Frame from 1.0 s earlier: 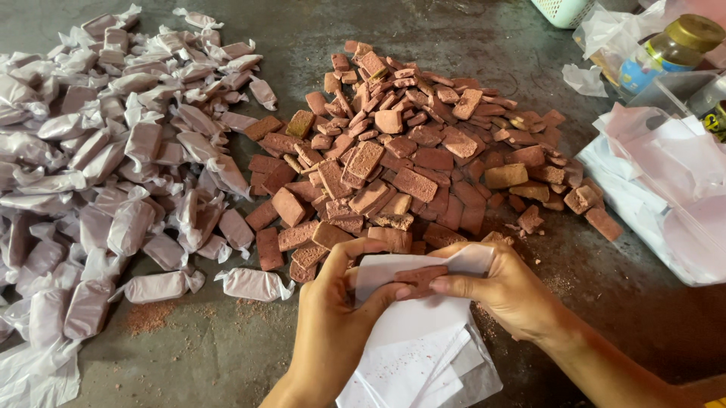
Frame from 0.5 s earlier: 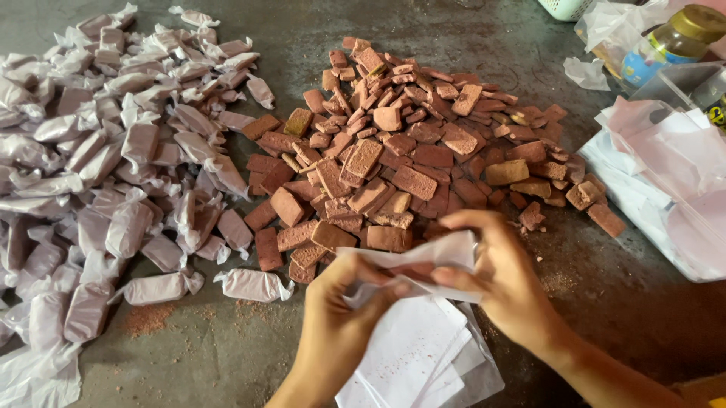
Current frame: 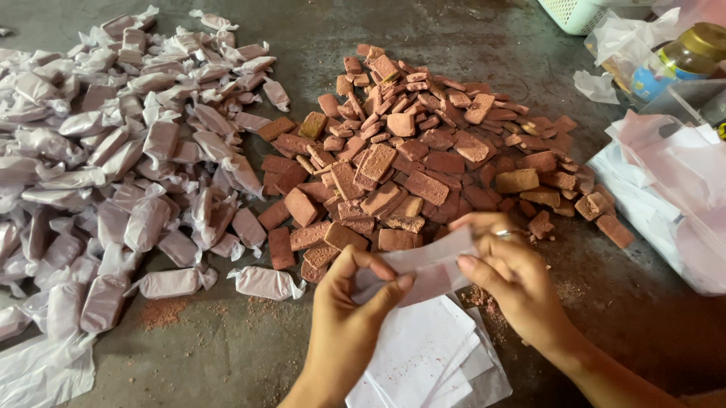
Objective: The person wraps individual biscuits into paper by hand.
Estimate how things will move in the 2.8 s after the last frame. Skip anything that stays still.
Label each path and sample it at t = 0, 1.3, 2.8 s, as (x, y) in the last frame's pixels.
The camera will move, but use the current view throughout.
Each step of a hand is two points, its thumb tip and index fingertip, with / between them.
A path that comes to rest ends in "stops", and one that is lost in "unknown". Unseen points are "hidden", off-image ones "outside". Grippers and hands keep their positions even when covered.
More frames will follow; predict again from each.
white wrapping paper: (417, 270) (450, 299) hidden
white wrapping paper: (415, 343) (415, 343) (426, 273)
left hand: (412, 280)/(388, 281) (465, 353)/(443, 318) (428, 304)/(405, 243)
right hand: (466, 261)/(464, 277) (450, 274)/(453, 270) (431, 289)/(406, 265)

